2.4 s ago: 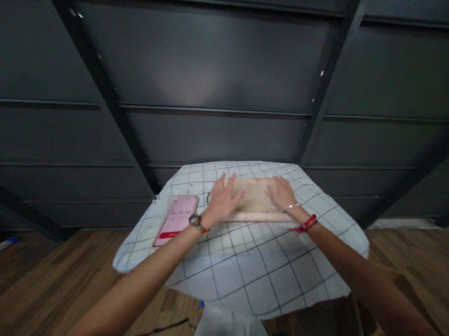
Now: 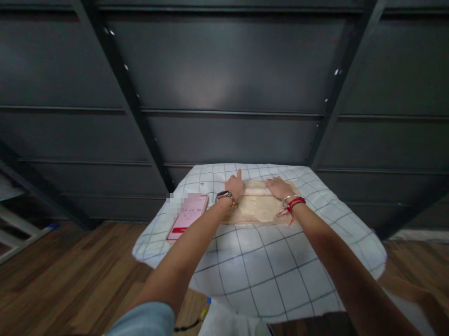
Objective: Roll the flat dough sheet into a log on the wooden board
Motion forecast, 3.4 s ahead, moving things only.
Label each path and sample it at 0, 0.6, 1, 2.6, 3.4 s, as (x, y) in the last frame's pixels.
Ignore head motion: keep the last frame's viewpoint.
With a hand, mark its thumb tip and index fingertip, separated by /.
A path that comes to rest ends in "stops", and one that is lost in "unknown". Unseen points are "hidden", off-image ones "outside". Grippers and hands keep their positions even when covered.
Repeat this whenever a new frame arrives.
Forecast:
wooden rolling pin: (257, 191) (254, 189) (255, 187) (257, 191) (257, 200)
left hand: (239, 184)/(238, 171) (231, 196)/(228, 190) unknown

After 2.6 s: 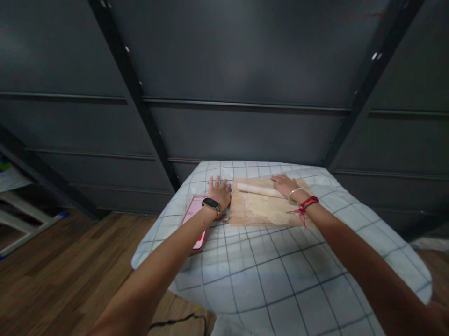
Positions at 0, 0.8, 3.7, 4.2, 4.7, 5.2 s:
wooden rolling pin: (267, 191) (266, 199) (262, 194) (265, 195) (269, 197) (273, 198)
right hand: (276, 186)/(271, 182) (275, 191)/(269, 185) (265, 191)/(261, 186) unknown

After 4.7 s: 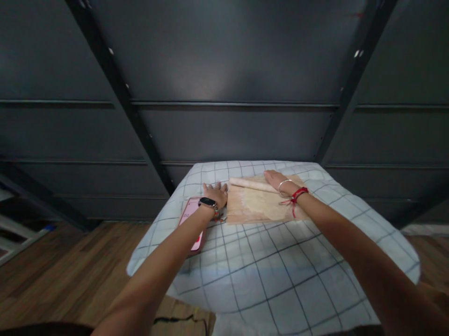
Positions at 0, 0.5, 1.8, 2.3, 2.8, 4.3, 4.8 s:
wooden rolling pin: (265, 194) (269, 195) (267, 200) (268, 201) (270, 204) (270, 200) (270, 206)
left hand: (226, 192)/(226, 186) (227, 191)/(227, 187) (248, 195)/(258, 180) (249, 196)/(252, 171) (250, 196)/(256, 173) (253, 197)/(256, 180) (255, 196)/(258, 176)

